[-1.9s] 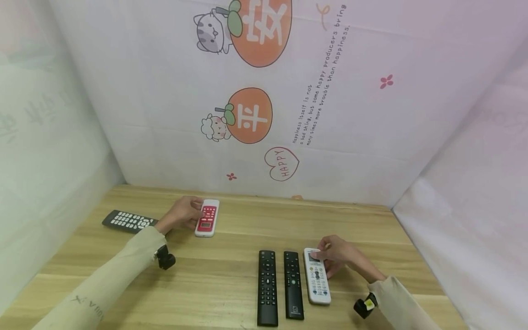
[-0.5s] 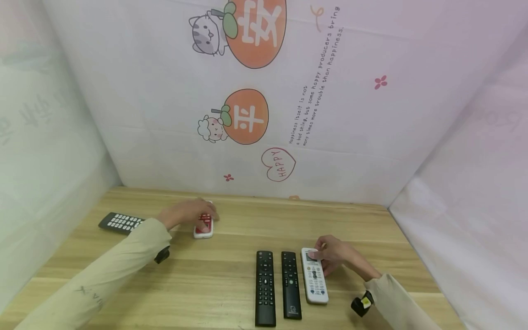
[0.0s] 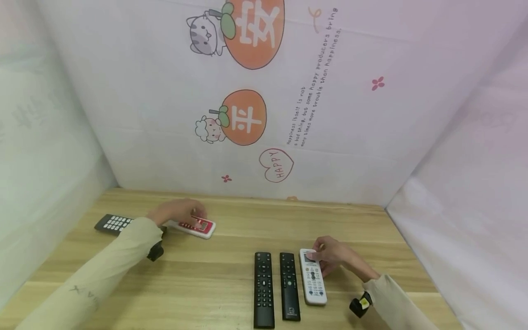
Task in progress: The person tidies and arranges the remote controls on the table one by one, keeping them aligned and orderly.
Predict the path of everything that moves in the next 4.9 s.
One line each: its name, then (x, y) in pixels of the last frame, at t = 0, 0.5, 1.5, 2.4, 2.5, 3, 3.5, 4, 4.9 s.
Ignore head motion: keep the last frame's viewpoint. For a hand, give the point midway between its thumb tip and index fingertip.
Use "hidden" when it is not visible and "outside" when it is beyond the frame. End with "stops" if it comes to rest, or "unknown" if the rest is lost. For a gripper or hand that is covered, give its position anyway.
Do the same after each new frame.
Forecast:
white remote with red button panel: (191, 225) (192, 234) (200, 231) (203, 237) (204, 238) (210, 247) (214, 253) (222, 265) (233, 279)
left hand: (208, 224) (206, 223) (207, 221) (206, 221) (208, 222) (213, 229) (217, 236) (222, 246) (232, 262)

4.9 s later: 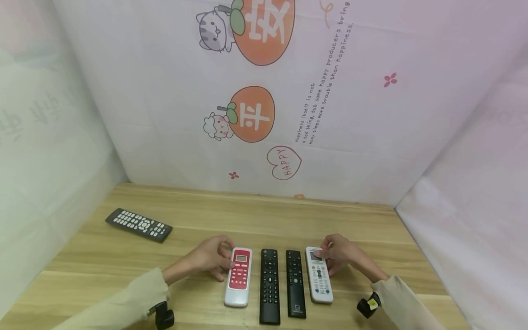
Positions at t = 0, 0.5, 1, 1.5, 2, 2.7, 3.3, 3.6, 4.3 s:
dark gray remote with white buttons: (139, 225) (139, 225) (139, 225) (139, 225) (139, 225) (139, 225) (139, 225) (138, 226) (133, 239)
left hand: (239, 258) (240, 258) (232, 249) (217, 224) (199, 202) (175, 212) (164, 228) (161, 231) (160, 237)

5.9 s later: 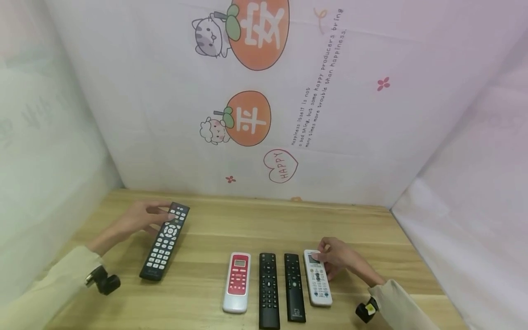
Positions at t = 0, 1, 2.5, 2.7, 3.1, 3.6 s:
dark gray remote with white buttons: (165, 241) (190, 253) (201, 277) stops
left hand: (178, 210) (197, 220) (208, 245) stops

